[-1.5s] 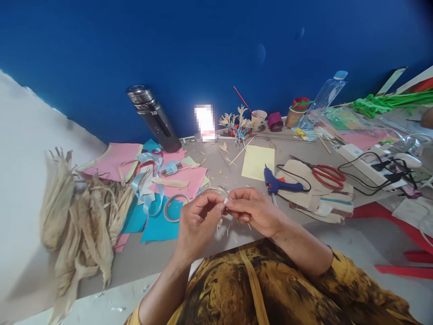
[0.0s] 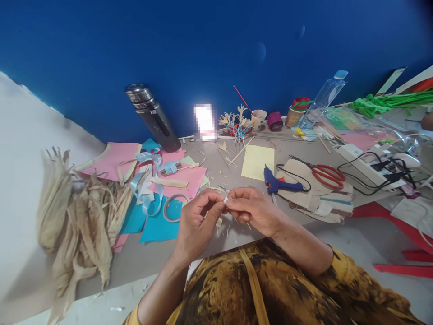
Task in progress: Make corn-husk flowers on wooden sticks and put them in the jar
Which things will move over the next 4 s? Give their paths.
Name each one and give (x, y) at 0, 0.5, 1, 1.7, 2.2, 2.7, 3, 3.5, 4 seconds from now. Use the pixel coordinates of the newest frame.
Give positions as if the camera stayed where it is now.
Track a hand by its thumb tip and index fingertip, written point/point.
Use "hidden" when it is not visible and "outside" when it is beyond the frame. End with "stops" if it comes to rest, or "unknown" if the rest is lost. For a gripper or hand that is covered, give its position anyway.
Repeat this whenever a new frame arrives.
small white piece of tape: (225, 200) (225, 199) (223, 201) (224, 204) (226, 203) (226, 196) (227, 189) (224, 185) (224, 186)
left hand: (223, 201)/(225, 209) (221, 201)/(224, 209) (220, 204)/(221, 210) (220, 204)/(222, 211) (223, 204)/(225, 212) (226, 197)/(222, 196) (222, 189)/(218, 191) (221, 186)/(219, 189) (223, 189)/(220, 192)
right hand: (225, 202)/(231, 211) (224, 203)/(231, 211) (224, 203)/(227, 212) (233, 207)/(227, 211) (232, 205)/(228, 213) (231, 201)/(227, 206) (233, 189)/(232, 196) (227, 184)/(227, 191) (228, 190)/(227, 196)

